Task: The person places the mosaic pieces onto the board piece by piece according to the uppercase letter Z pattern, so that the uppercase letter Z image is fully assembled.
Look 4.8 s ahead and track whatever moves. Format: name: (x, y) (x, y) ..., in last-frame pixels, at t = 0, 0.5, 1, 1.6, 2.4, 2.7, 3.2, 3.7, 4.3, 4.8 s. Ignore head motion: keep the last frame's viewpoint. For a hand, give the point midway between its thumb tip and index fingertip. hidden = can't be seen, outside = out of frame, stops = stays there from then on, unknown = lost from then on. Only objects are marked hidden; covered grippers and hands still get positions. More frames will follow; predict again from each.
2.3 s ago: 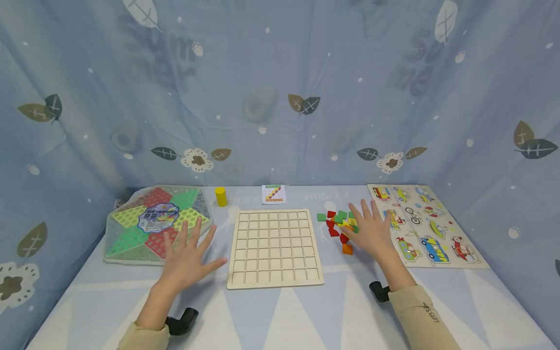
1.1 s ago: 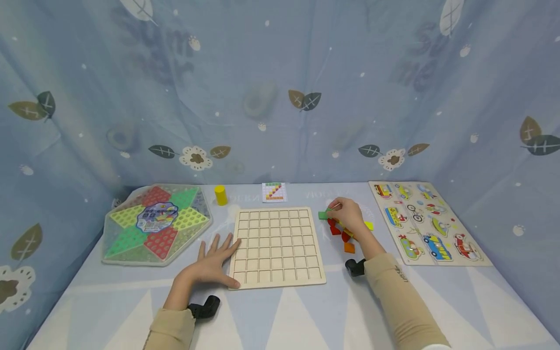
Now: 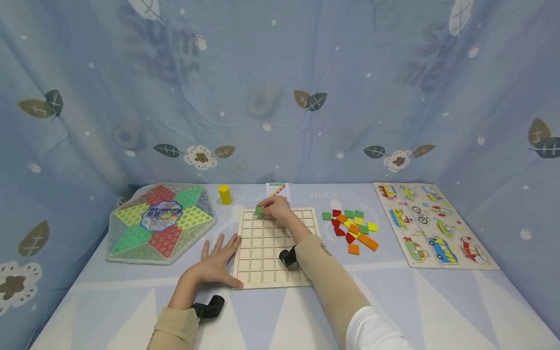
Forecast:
green square tile: (327, 216) (327, 216) (327, 216) (320, 211) (311, 206) (287, 206) (268, 213) stops
right hand: (255, 209) (255, 213) (271, 205) (311, 208) (308, 206) (284, 204) (266, 210) (266, 210) (291, 204) (323, 203)

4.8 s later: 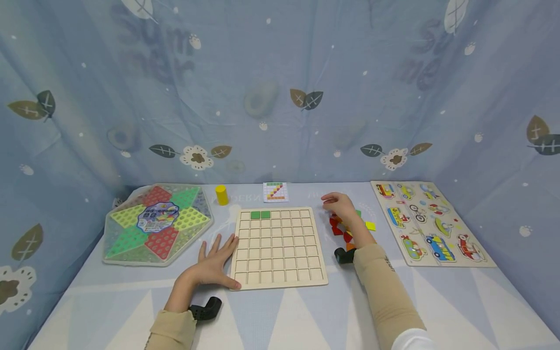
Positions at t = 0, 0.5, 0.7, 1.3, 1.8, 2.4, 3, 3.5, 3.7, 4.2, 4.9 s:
green square tile: (346, 212) (345, 212) (347, 211) (306, 200) (277, 208) (275, 214) stops
green square tile: (358, 213) (358, 213) (358, 213) (358, 213) (358, 213) (358, 213) (358, 213) (358, 212) (357, 211) (357, 211) (302, 206)
right hand: (321, 202) (343, 213) (344, 212) (303, 199) (274, 207) (272, 212) (294, 201) (340, 203) (348, 206) (352, 211) (300, 204)

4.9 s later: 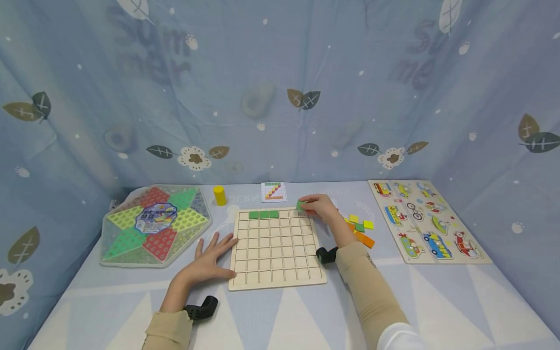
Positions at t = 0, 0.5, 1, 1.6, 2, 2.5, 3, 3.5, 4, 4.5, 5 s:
green square tile: (300, 205) (282, 213) stops
green square tile: (360, 227) (360, 227) (360, 227) (359, 227) (359, 227) (359, 226) (342, 218) (305, 210) (293, 212) stops
right hand: (298, 203) (281, 210) (284, 209) (322, 206) (347, 219) (355, 226) (338, 214) (303, 209) (292, 210) (291, 209) (313, 203)

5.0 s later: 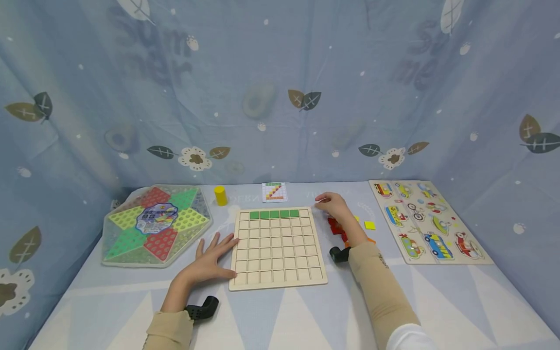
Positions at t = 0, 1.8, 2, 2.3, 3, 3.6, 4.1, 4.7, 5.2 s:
yellow square tile: (354, 219) (354, 219) (354, 219) (354, 219) (354, 219) (354, 217) (353, 216) (314, 208) (286, 219)
right hand: (313, 203) (292, 218) (292, 219) (292, 219) (300, 213) (347, 217) (350, 217) (311, 208) (283, 217)

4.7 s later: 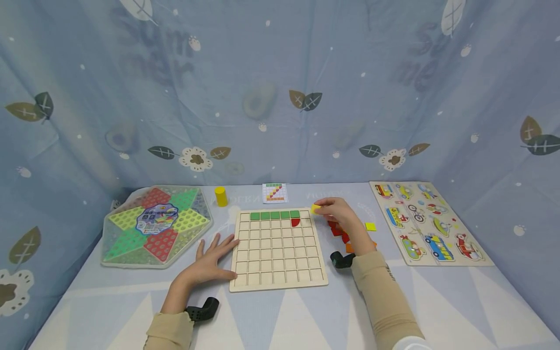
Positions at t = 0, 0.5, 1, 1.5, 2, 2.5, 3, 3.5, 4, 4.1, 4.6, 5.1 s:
yellow square tile: (315, 209) (286, 220) stops
red quarter-circle tile: (333, 224) (333, 224) (333, 224) (332, 223) (331, 222) (335, 226) (340, 219) (316, 217) (292, 225) (288, 230) stops
right hand: (312, 209) (284, 218) (285, 222) (305, 216) (325, 222) (333, 226) (335, 224) (310, 217) (288, 221) (287, 225) (286, 228) (298, 218)

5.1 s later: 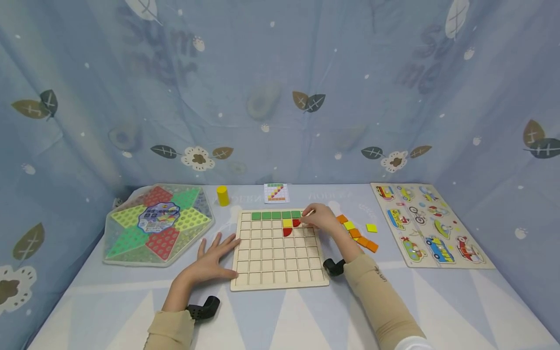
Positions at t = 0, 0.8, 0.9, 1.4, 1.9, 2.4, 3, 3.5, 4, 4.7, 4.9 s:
yellow square tile: (349, 226) (347, 224) (347, 224) (316, 211) (279, 228) (276, 233) stops
red quarter-circle tile: (338, 233) (338, 233) (338, 233) (338, 233) (338, 233) (338, 233) (338, 232) (337, 232) (325, 222) (277, 244) (277, 243)
right hand: (299, 219) (344, 224) (345, 223) (314, 213) (276, 225) (274, 231) (301, 219) (330, 230) (318, 225) (276, 240) (276, 240)

